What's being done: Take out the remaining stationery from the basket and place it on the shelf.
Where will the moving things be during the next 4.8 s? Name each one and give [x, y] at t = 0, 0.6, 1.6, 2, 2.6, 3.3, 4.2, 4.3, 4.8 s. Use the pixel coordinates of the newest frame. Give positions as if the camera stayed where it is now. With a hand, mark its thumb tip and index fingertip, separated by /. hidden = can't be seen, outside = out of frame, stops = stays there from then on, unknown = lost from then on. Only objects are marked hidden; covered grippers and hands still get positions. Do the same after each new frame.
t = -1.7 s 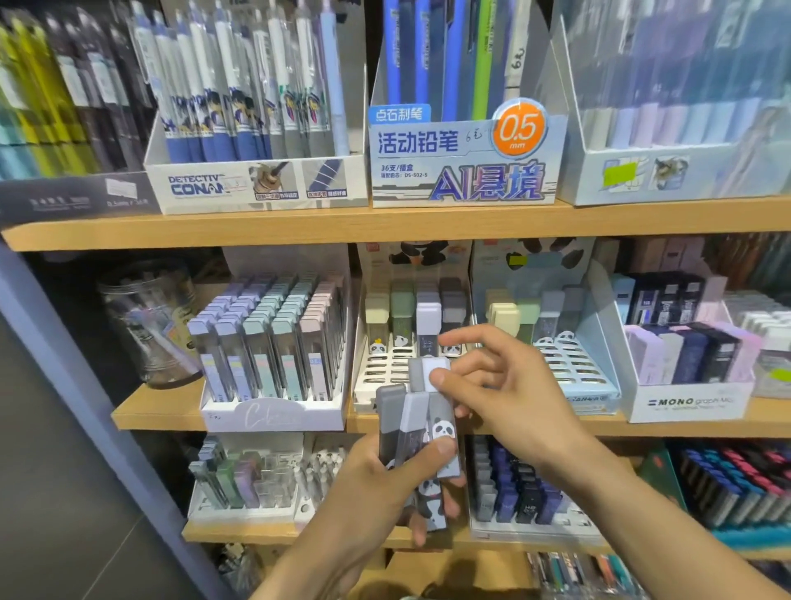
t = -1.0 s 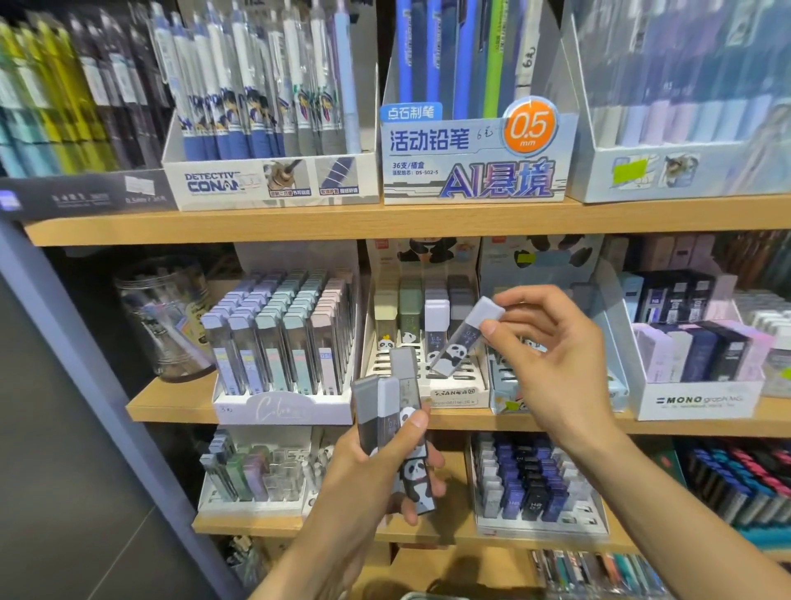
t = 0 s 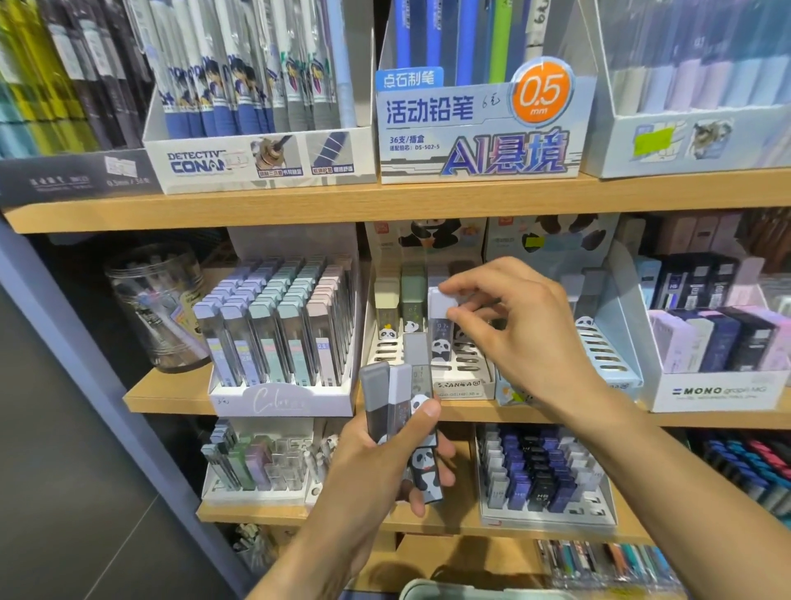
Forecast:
gray panda lead case: [418, 361] [440, 372] [466, 317] [466, 316] [474, 317] [474, 317] [474, 317] [474, 317] hidden
gray panda lead case: hidden hidden [432, 424] [441, 428] [454, 441] [490, 406] [498, 339] [494, 340] [480, 323]
lavender panda lead case: [399, 401] [410, 406] [401, 417] [402, 417] [418, 415] [435, 422] [422, 413] [422, 414] [428, 409]
gray panda lead case: [376, 402] [385, 406] hidden hidden [393, 406] [410, 414] stops
left hand: [438, 402]/[435, 404] [456, 411]/[446, 410] [453, 425]/[457, 399] [455, 427]/[467, 409] [467, 419]/[479, 416] [482, 426]/[487, 421] [466, 421]/[475, 419] [465, 420]/[469, 432] [442, 430]/[456, 421]
right hand: [453, 307]/[445, 284] [445, 370]/[462, 327] [477, 310]/[476, 289] [480, 310]/[473, 283] [469, 337]/[465, 325] [502, 370]/[509, 349] [508, 320]/[521, 291] [504, 316]/[513, 289] [491, 304]/[491, 283]

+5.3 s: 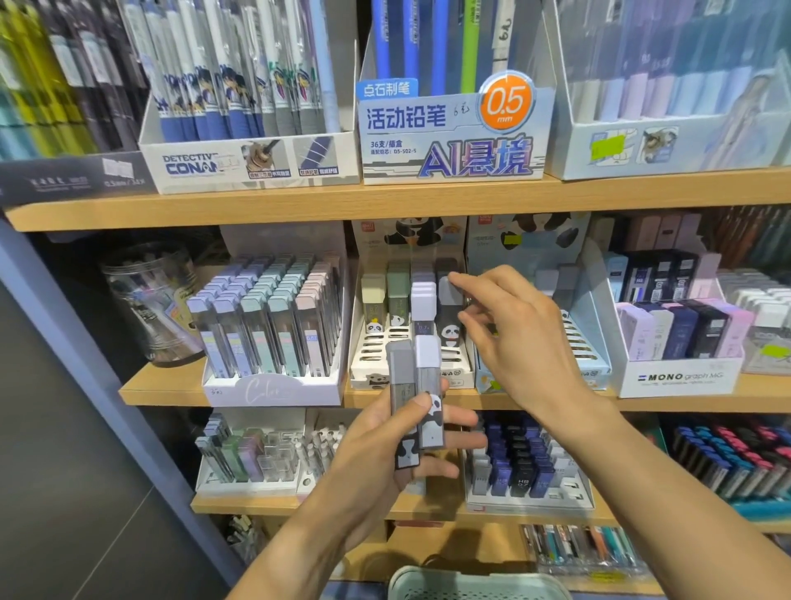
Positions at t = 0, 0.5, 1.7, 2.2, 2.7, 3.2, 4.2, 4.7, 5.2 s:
lavender panda lead case: [429, 391] [432, 389] [423, 321] [421, 316] [422, 325] stops
gray panda lead case: hidden hidden [406, 400] [413, 393] [421, 389] [479, 318] [450, 324] [452, 310] [452, 310]
gray panda lead case: [403, 398] [404, 397] [387, 401] [388, 385] [395, 385] [411, 394] [430, 387] [450, 378] [471, 323]
left hand: [433, 393]/[451, 382] [434, 391]/[452, 378] [409, 395]/[433, 391] [415, 392]/[438, 389] [407, 388]/[440, 392] [419, 391]/[449, 381] [439, 406]/[422, 385] [455, 399]/[445, 373] [447, 402]/[433, 361]
right hand: [466, 314]/[453, 273] [450, 327]/[455, 297] [434, 314]/[430, 290] [434, 316]/[428, 295] [445, 347]/[454, 325] [498, 306]/[513, 276] [463, 321]/[456, 289] [455, 356]/[456, 321] [491, 313]/[505, 289]

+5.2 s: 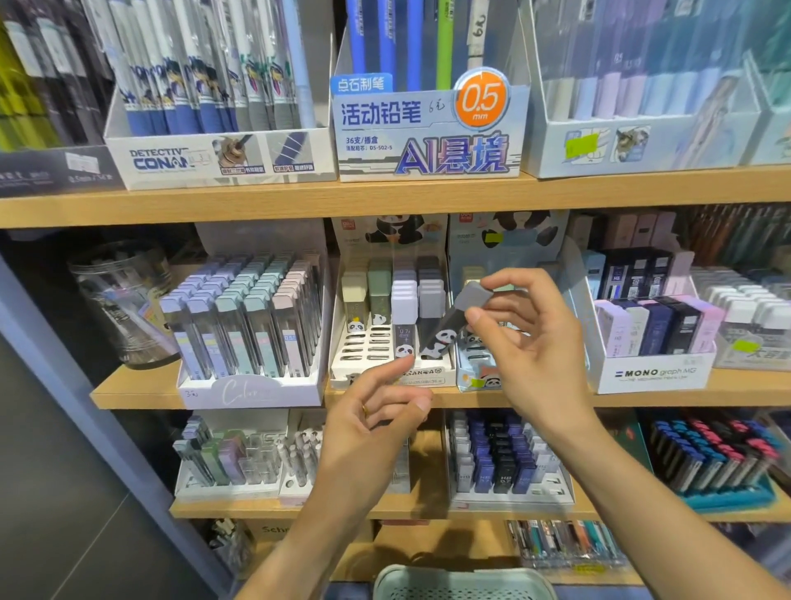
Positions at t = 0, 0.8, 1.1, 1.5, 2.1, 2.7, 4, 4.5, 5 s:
gray panda lead case: [452, 322] [432, 327] stops
green panda lead case: hidden hidden hidden hidden hidden hidden hidden [437, 503] [396, 372]
yellow panda lead case: hidden hidden hidden hidden hidden hidden hidden [427, 544] [390, 432]
left hand: [427, 401]/[414, 360] [444, 413]/[423, 351] [431, 437]/[434, 408] [455, 540]/[457, 504] outside outside outside outside/[488, 586] [440, 499]/[466, 454]
right hand: [470, 311]/[484, 287] [448, 331]/[437, 291] [464, 387]/[460, 368] [458, 583]/[448, 544] outside outside outside [408, 563]/[418, 545] [369, 439]/[373, 428]

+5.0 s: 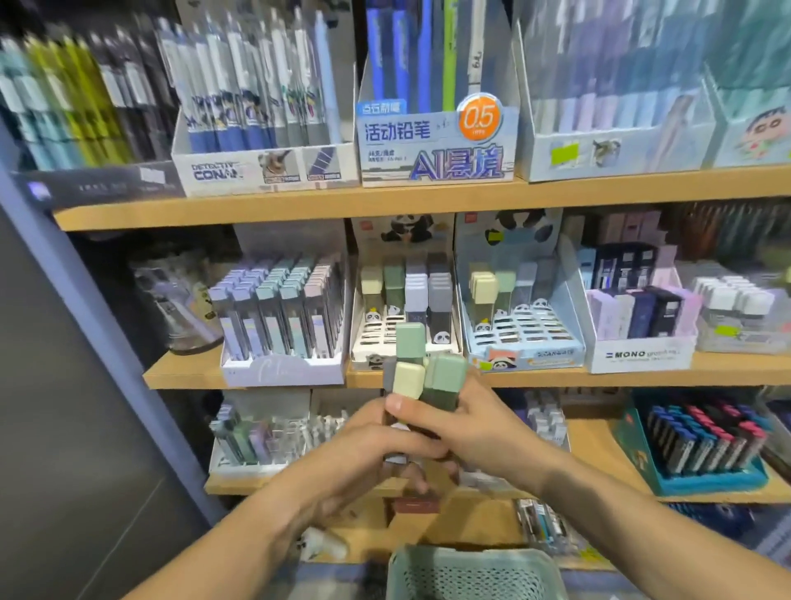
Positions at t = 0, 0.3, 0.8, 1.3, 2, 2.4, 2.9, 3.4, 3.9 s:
green panda lead case: [447, 386] [442, 370] [431, 370] [407, 351] [380, 290] [388, 289] [378, 268] hidden hidden
green panda lead case: [433, 384] [426, 367] [412, 364] [375, 365] [366, 354] [368, 351] [367, 348] [384, 304] [381, 295]
green panda lead case: [410, 346] [403, 334] [394, 323] [342, 325] [335, 318] [335, 316] [332, 313] [346, 317] [343, 329]
yellow panda lead case: [405, 396] [400, 382] [392, 383] [351, 377] [347, 362] [346, 358] [348, 356] [351, 361] [354, 359]
blue-gray panda lead case: [389, 384] [382, 377] [374, 370] [330, 369] [327, 359] [327, 357] [322, 356] [331, 359] [328, 360]
left hand: [448, 451]/[470, 414] [443, 404]/[458, 398] [430, 386]/[441, 388] [385, 373]/[407, 376] [377, 358]/[387, 376] [380, 354]/[387, 358] [380, 353]/[389, 352] [385, 360]/[390, 363] [384, 358]/[365, 394]
right hand: [388, 400]/[390, 395] [389, 380]/[386, 389] [432, 347]/[442, 319] [421, 332]/[429, 307] [382, 277]/[376, 263] [385, 274]/[393, 255] [374, 313]/[372, 286] [394, 283]/[396, 262] [385, 286]/[381, 269]

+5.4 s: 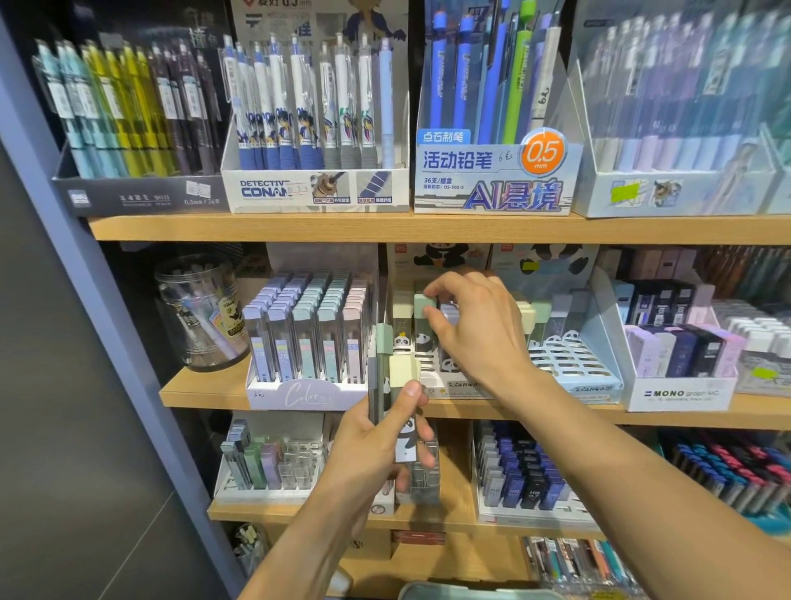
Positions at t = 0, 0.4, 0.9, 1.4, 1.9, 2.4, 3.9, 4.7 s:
green panda lead case: [424, 324] [424, 325] [423, 302] hidden hidden hidden hidden hidden
green panda lead case: [383, 361] [387, 362] [398, 368] [429, 311] [417, 323] [420, 320] stops
yellow panda lead case: hidden hidden hidden hidden [423, 393] [418, 390] [422, 400] [396, 321]
yellow panda lead case: [404, 406] [405, 410] [414, 414] [415, 420] [406, 420] [405, 417] [404, 403] [396, 409]
blue-gray panda lead case: [373, 390] [373, 394] [385, 394] [389, 401] [388, 393] [387, 393] [382, 396] [372, 390]
left hand: [421, 382]/[429, 404] [423, 389]/[428, 408] [434, 393]/[440, 413] [433, 399]/[435, 425] [417, 413]/[438, 417] [421, 406]/[434, 407] [433, 397]/[431, 397] [399, 402]/[418, 402]
right hand: [427, 306]/[429, 291] [429, 310]/[432, 294] [410, 351]/[406, 329] [445, 287]/[441, 270] [424, 306]/[414, 293] [424, 298]/[420, 283] [436, 341]/[436, 319] [399, 300]/[391, 289]

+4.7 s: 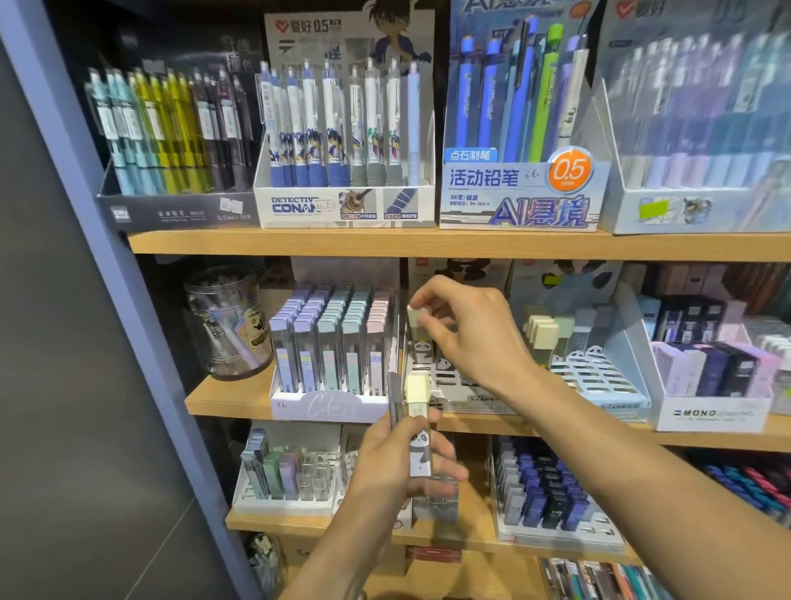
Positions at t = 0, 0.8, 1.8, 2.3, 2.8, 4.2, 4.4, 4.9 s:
yellow panda lead case: [418, 423] [419, 418] [424, 336] stops
blue-gray panda lead case: [394, 403] [394, 406] [402, 410] [412, 415] [422, 409] [523, 431] [535, 427] [620, 330]
left hand: [421, 416]/[440, 416] [426, 405]/[441, 405] [431, 391]/[452, 426] [418, 421]/[425, 429] [427, 403]/[430, 401] [527, 462]/[507, 437] [533, 458]/[526, 431] [540, 444]/[533, 402]
right hand: [422, 314]/[415, 302] [423, 314]/[416, 307] [428, 314]/[422, 304] [421, 320]/[416, 308] [440, 324]/[434, 310] [535, 416]/[538, 374] [549, 417]/[552, 380] [634, 316]/[638, 297]

